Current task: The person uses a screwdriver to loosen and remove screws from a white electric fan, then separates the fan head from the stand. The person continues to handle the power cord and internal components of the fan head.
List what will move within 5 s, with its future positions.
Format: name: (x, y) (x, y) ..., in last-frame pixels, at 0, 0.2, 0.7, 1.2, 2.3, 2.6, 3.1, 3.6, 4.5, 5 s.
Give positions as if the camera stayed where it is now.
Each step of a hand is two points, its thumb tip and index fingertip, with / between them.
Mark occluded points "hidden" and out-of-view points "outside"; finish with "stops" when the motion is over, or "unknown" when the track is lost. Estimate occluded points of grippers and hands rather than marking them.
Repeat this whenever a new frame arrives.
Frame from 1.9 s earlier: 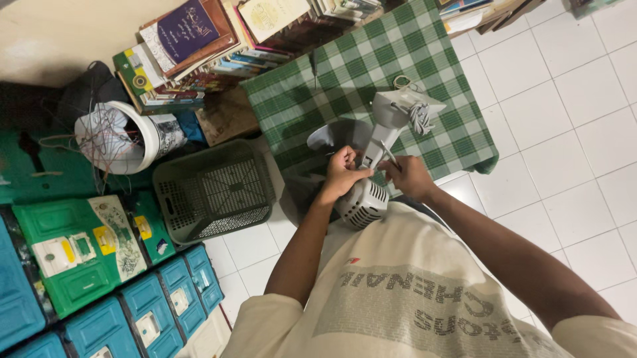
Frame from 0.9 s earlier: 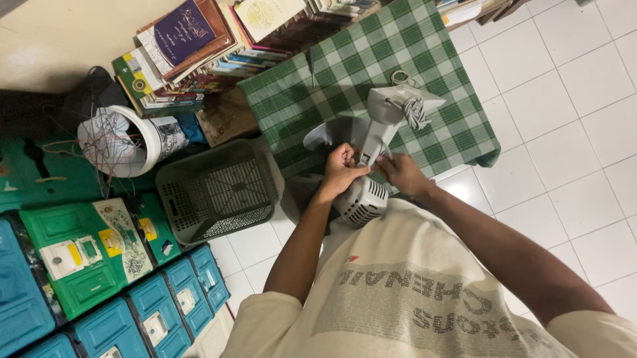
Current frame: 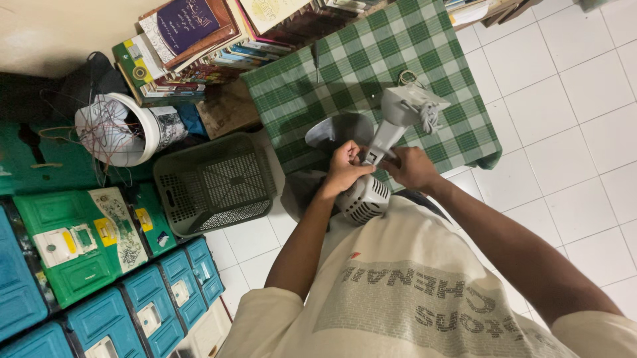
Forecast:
screwdriver: (390, 156) (379, 169) (397, 157) (389, 157) (396, 160) (400, 167) (382, 174) (399, 166) (401, 158) (381, 169)

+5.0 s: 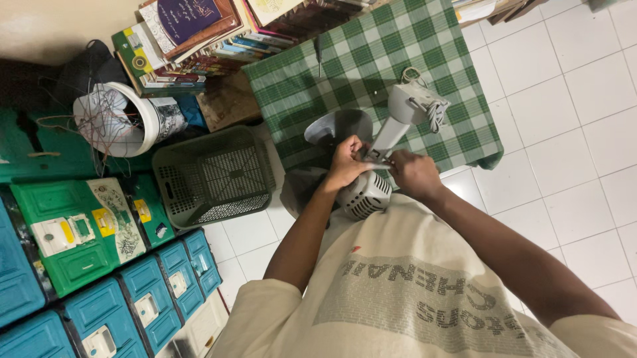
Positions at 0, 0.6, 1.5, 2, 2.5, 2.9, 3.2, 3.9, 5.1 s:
screwdriver: (384, 166) (403, 160) (399, 154) (384, 172) (403, 153) (393, 161) (409, 159) (402, 155) (409, 161)
right hand: (388, 166)/(395, 161) (387, 154)/(384, 169) (385, 153)/(383, 171) (390, 166)/(393, 161) (386, 162)/(392, 169) (387, 170)/(400, 163) (391, 158)/(389, 168) (390, 157)/(391, 169) (393, 154)/(389, 173)

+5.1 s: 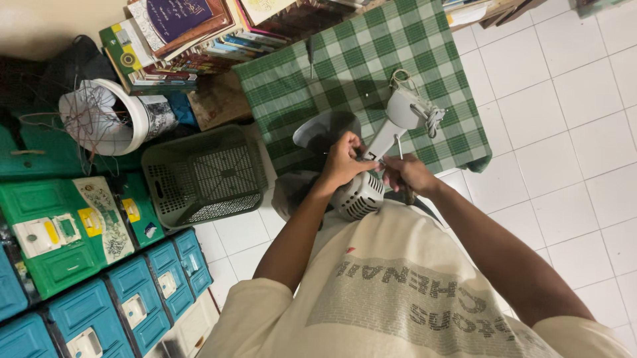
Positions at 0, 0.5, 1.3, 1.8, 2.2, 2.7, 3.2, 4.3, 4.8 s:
white fan motor head with dark blades: (352, 189) (351, 189) (349, 175) (344, 177) (338, 180) (323, 186) (323, 185) (319, 176) (316, 164)
white fan stand: (402, 112) (390, 107) (384, 99) (383, 95) (367, 100) (358, 100) (357, 107) (419, 114) (426, 105)
screwdriver: (402, 161) (395, 151) (477, 136) (437, 62) (417, 65) stops
bundled grey power cord: (434, 120) (420, 108) (407, 92) (395, 105) (376, 111) (367, 108) (382, 102) (451, 110) (446, 85)
left hand: (377, 165)/(358, 146) (372, 156)/(362, 143) (369, 148)/(356, 131) (364, 145)/(352, 129) (353, 148)/(336, 132) (340, 151)/(324, 132) (362, 206)/(333, 169) (329, 199)/(309, 164) (324, 186)/(301, 146)
right hand: (386, 154)/(382, 172) (384, 161)/(390, 163) (452, 135)/(457, 137) (420, 76)/(421, 77) (408, 82)/(416, 76) (400, 111)/(396, 71) (373, 117)/(367, 80) (440, 132)/(432, 81) (436, 120)/(433, 92)

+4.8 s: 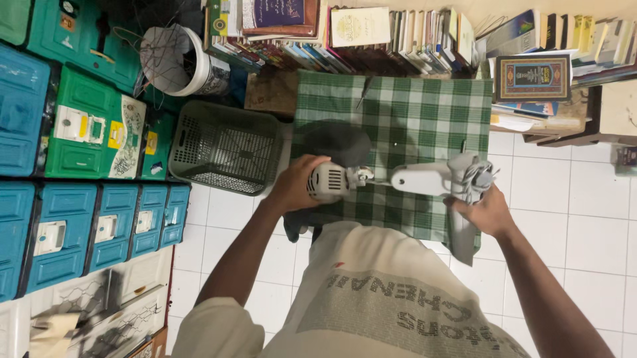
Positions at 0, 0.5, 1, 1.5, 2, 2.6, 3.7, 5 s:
white fan motor head with dark blades: (330, 181) (359, 160) (357, 169) (352, 172) (349, 182) (352, 165) (348, 174) (364, 193)
white fan stand: (448, 186) (479, 177) (497, 192) (492, 193) (482, 191) (456, 182) (463, 191) (463, 199)
bundled grey power cord: (473, 179) (505, 163) (508, 165) (506, 164) (497, 161) (474, 181) (389, 204) (417, 192)
left hand: (327, 202)/(327, 159) (350, 180)/(361, 133) (344, 188)/(359, 142) (340, 190)/(349, 143) (342, 180)/(348, 148) (343, 184)/(349, 140) (351, 206)/(351, 167) (378, 228)/(367, 190)
right hand: (449, 203)/(459, 178) (467, 188)/(468, 190) (481, 194)/(483, 188) (483, 195)/(475, 192) (472, 196)/(469, 191) (445, 203)/(454, 177) (411, 216)/(449, 172) (433, 226)/(470, 197)

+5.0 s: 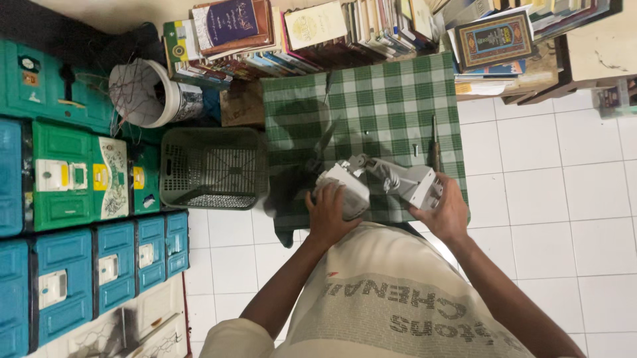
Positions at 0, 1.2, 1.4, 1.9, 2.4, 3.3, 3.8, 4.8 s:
white fan stand: (410, 184) (407, 183) (412, 199) stops
bundled grey power cord: (388, 180) (392, 170) (394, 177) (398, 177) (394, 177) (389, 188) (396, 187) (401, 185)
left hand: (360, 221)/(341, 186) (384, 169)/(381, 159) (386, 175)/(383, 165) (386, 179)/(385, 169) (389, 174)/(383, 166) (389, 190)/(389, 183) (388, 188)/(390, 186) (395, 189)/(394, 187)
right hand: (410, 210)/(439, 175) (406, 211)/(435, 176) (419, 183)/(419, 165) (405, 172)/(401, 171) (399, 169)/(395, 166) (398, 191)/(398, 182) (407, 184)/(403, 177) (424, 169)/(419, 158)

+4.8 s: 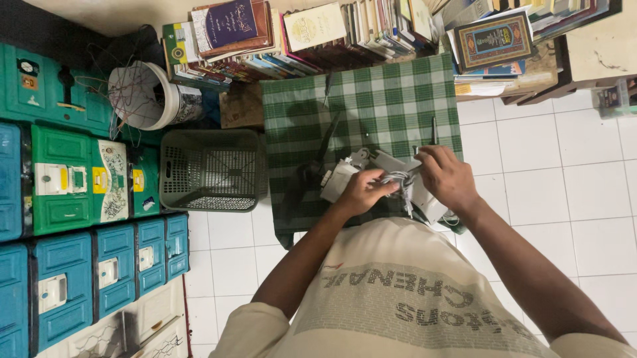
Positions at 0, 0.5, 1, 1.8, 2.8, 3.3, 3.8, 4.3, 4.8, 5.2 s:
white fan stand: (418, 191) (418, 191) (418, 191) (418, 191) (418, 191) (418, 191) (418, 191) (418, 191) (418, 191) (408, 167)
bundled grey power cord: (400, 183) (393, 174) (390, 176) (394, 178) (395, 176) (390, 182) (400, 174) (392, 171) (390, 174) (394, 160)
left hand: (395, 187)/(394, 185) (398, 183)/(395, 174) (385, 174)/(375, 175) (387, 175)/(385, 170) (389, 173)/(389, 173) (389, 172)/(389, 175) (397, 166)/(395, 169) (387, 171)/(382, 163) (385, 180)/(380, 169) (390, 168)/(384, 170)
right hand: (423, 166)/(418, 155) (419, 161)/(414, 151) (411, 173)/(407, 167) (440, 179)/(444, 175) (430, 189)/(428, 177) (403, 192)/(402, 183) (384, 216)/(377, 211) (451, 192)/(453, 187) (414, 183)/(438, 188) (411, 196)/(441, 197)

